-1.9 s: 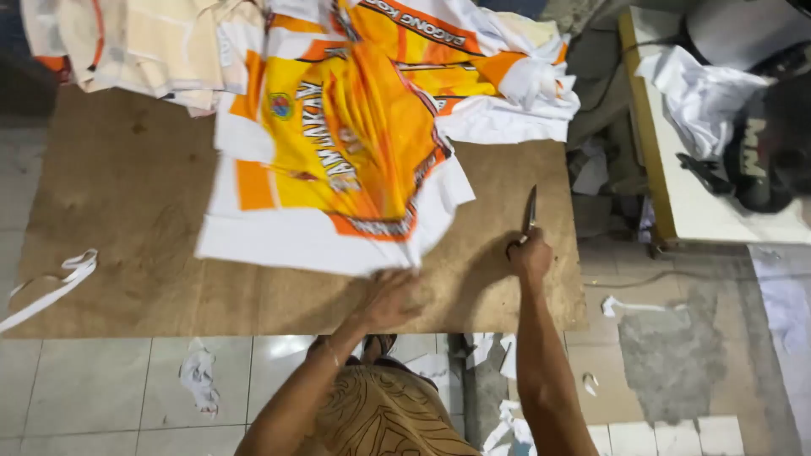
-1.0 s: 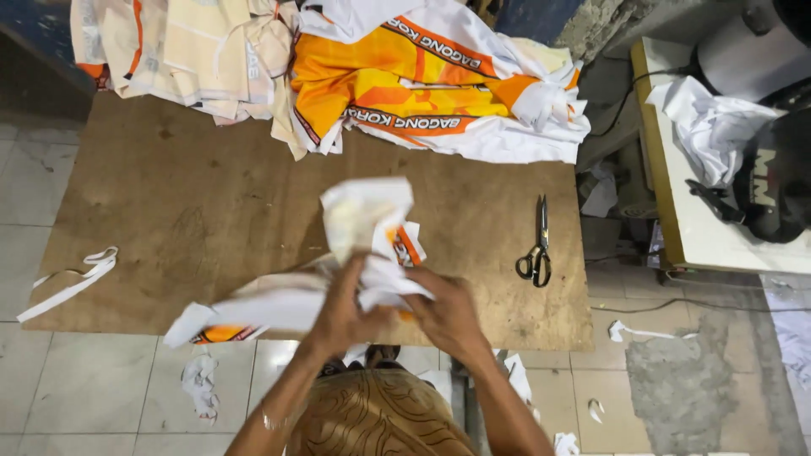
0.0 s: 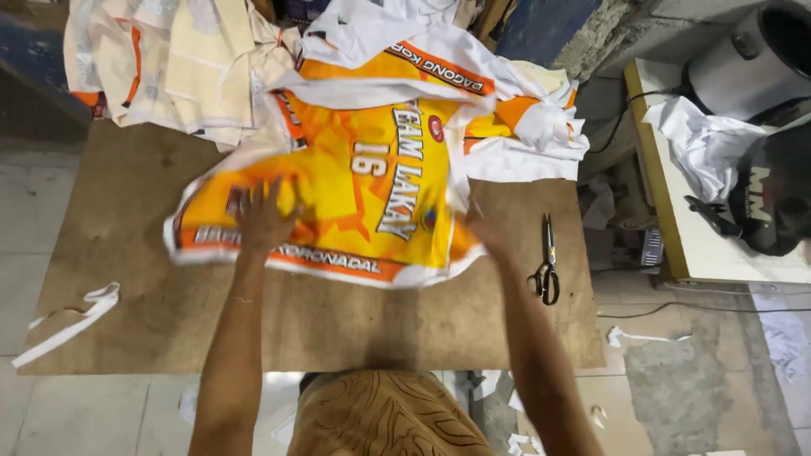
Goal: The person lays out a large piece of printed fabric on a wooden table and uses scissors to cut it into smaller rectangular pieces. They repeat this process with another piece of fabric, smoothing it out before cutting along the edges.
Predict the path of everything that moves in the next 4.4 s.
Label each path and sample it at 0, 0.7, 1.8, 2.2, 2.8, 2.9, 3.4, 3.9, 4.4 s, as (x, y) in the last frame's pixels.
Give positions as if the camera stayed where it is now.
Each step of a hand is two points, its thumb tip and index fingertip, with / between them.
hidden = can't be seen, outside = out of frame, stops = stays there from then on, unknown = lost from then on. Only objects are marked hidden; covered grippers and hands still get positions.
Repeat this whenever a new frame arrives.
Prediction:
orange and yellow printed jersey panel: (348, 184) (353, 199) (357, 217) (353, 374) (327, 95) (340, 101) (349, 152) (331, 278) (343, 282)
left hand: (301, 208)/(279, 175) (202, 268)/(181, 271) (194, 315)/(177, 310) (94, 307)/(135, 301) outside outside (157, 198)/(150, 201) (141, 340)/(139, 326) (282, 284)/(271, 263)
right hand: (471, 217)/(470, 205) (512, 275)/(520, 280) (546, 305)/(561, 303) (576, 348)/(578, 341) (754, 167)/(772, 138) (675, 184)/(705, 166) (522, 238)/(526, 233) (527, 342)/(531, 331) (438, 301)/(454, 291)

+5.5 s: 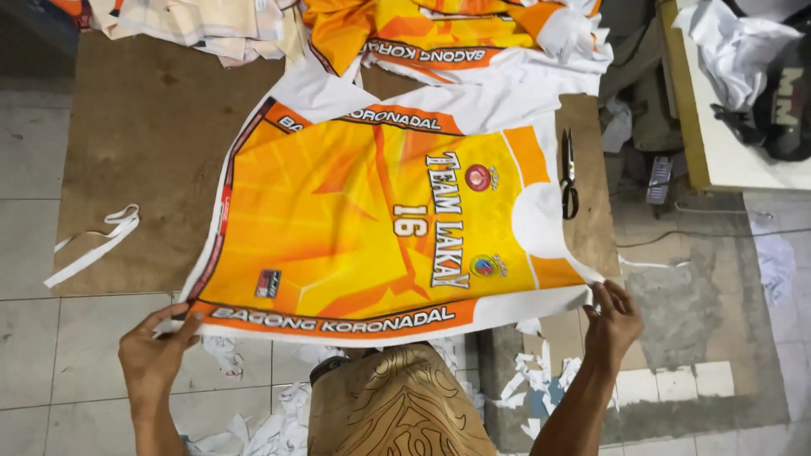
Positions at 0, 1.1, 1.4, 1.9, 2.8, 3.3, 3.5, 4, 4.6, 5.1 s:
orange and yellow printed jersey panel: (387, 215) (408, 199) (383, 174) (376, 225) (377, 214) (378, 196) (356, 199) (357, 197) (341, 198) (337, 197)
left hand: (202, 311)/(189, 307) (330, 171)/(304, 143) (262, 132)/(238, 128) (127, 299)/(149, 318) (203, 188)/(201, 198) (322, 180)/(298, 150) (318, 198)/(300, 164) (293, 179)/(271, 148) (215, 157)/(215, 149) (201, 150)/(205, 146)
right hand: (594, 290)/(604, 284) (492, 232)/(506, 228) (505, 212)/(515, 211) (631, 314)/(620, 323) (550, 210)/(552, 196) (492, 199)/(505, 190) (400, 214)/(410, 188) (463, 210)/(479, 187) (480, 162)/(482, 155) (485, 154)/(483, 150)

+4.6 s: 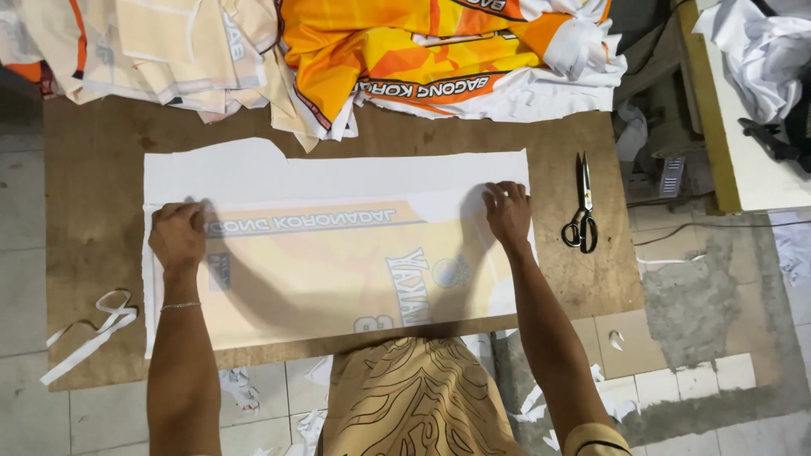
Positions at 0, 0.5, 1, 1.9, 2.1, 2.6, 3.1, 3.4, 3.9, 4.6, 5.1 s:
orange and yellow printed jersey panel: (340, 247) (334, 251) (335, 250) (364, 243) (367, 240) (355, 246) (314, 246) (311, 244) (317, 239) (321, 233) (323, 234)
left hand: (202, 215)/(200, 207) (185, 213)/(190, 209) (184, 210)/(189, 207) (170, 210)/(165, 194) (173, 203)/(172, 199) (189, 209)/(128, 187) (305, 206)/(295, 190) (464, 178)/(467, 162) (461, 191)/(469, 191) (485, 287)/(479, 274) (484, 303)/(482, 300)
right hand: (484, 196)/(486, 187) (490, 187)/(486, 183) (487, 182)/(487, 178) (422, 251)/(439, 227) (419, 259)/(435, 233) (415, 261)/(432, 234) (531, 251)/(547, 250) (508, 271)/(521, 256) (518, 279)/(520, 271) (514, 274)/(518, 276) (515, 279)/(520, 282)

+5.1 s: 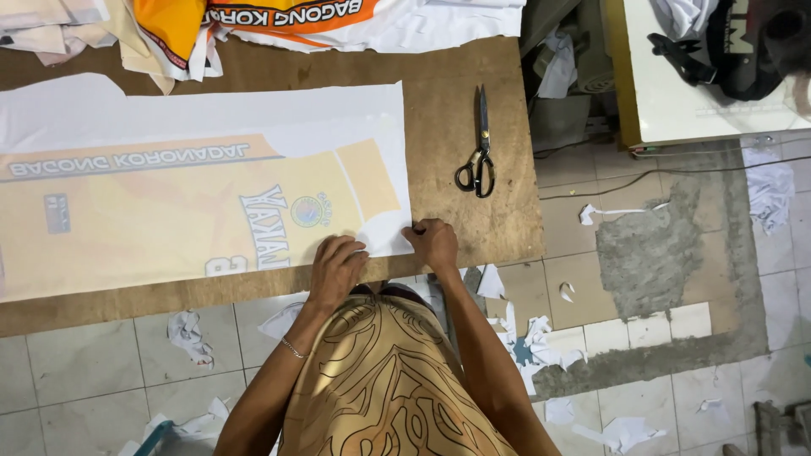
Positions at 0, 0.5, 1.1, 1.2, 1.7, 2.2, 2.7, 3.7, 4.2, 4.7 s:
orange and yellow printed jersey panel: (196, 187) (192, 188) (192, 188) (192, 188) (192, 188) (192, 188) (192, 184) (198, 173) (206, 167) (209, 167)
black tailor's scissors: (480, 146) (482, 142) (448, 247) (431, 278) (348, 304) (346, 300) (340, 299) (320, 266) (325, 242) (329, 226)
left hand: (368, 257)/(367, 253) (402, 283)/(400, 268) (363, 238)/(361, 211) (360, 239)/(357, 210) (336, 249)/(343, 213) (337, 253)/(343, 212) (333, 245)/(341, 211) (319, 230)/(336, 204) (292, 201)/(305, 176) (312, 192)/(324, 197)
right hand: (405, 231)/(413, 234) (467, 174)/(476, 161) (428, 264)/(451, 253) (405, 294)/(431, 288) (329, 329)/(345, 325) (328, 317)/(345, 314) (316, 313)/(337, 313) (297, 270)/(306, 280) (298, 235)/(309, 251) (310, 208)/(311, 232)

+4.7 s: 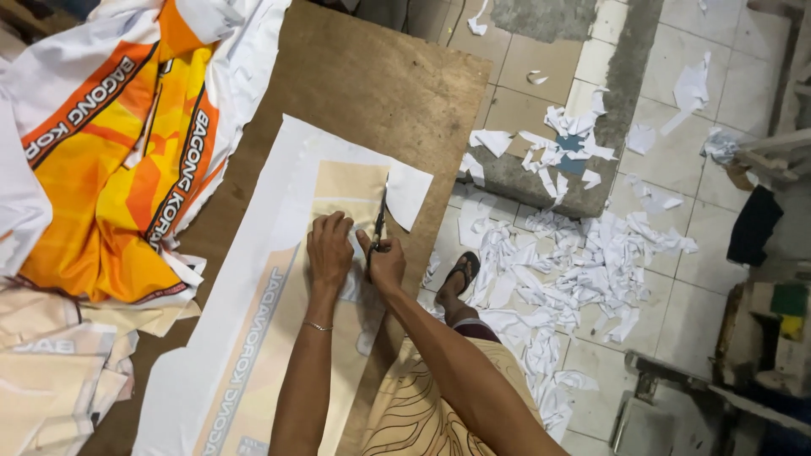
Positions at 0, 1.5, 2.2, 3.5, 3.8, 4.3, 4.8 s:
orange and yellow printed jersey panel: (281, 310) (294, 321) (296, 318) (291, 329) (296, 325) (287, 316) (282, 318)
black tailor's scissors: (379, 228) (434, 160) (413, 156) (371, 154) (364, 149) (338, 116) (314, 122)
left hand: (343, 229)/(352, 222) (409, 191)/(350, 197) (411, 192)/(350, 195) (412, 191)/(347, 198) (413, 191)/(348, 198) (422, 171)/(366, 172) (417, 155)/(375, 164)
right hand: (357, 232)/(376, 246) (443, 193)/(459, 168) (438, 169)/(435, 156) (394, 158)/(391, 153) (385, 165)/(387, 148) (368, 110)/(343, 98) (336, 110)/(312, 112)

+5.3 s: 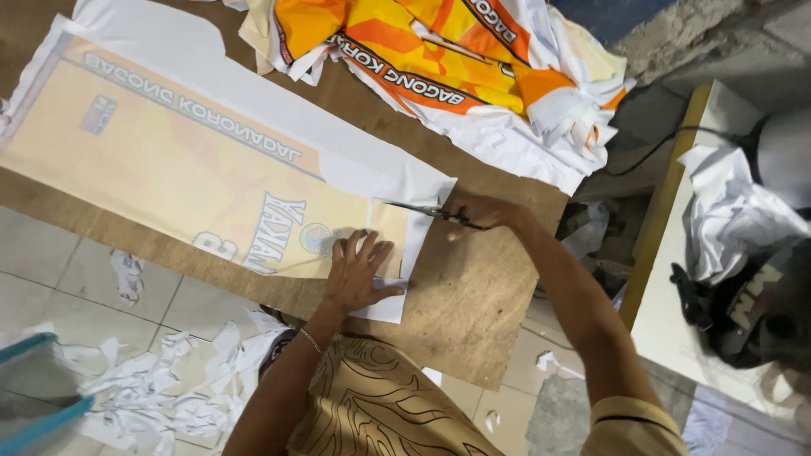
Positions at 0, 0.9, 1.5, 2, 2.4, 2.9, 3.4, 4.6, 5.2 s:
orange and yellow printed jersey panel: (226, 165) (201, 170) (205, 157) (203, 155) (201, 152) (204, 152) (204, 153) (208, 160) (209, 162)
black tailor's scissors: (440, 214) (409, 208) (367, 212) (334, 217) (312, 200) (328, 191) (349, 163) (318, 152) (281, 136)
left hand: (402, 292)/(391, 243) (399, 286)/(390, 246) (339, 242)/(333, 216) (292, 232)/(294, 211) (278, 227)/(289, 210) (289, 233)/(298, 208) (302, 233)/(304, 204) stops
right hand: (441, 239)/(450, 216) (413, 234)/(420, 216) (360, 240)/(382, 226) (314, 241)/(343, 238) (298, 225)/(311, 226) (305, 213)/(336, 211) (347, 194)/(370, 166) (312, 183)/(336, 160) (273, 164)/(299, 144)

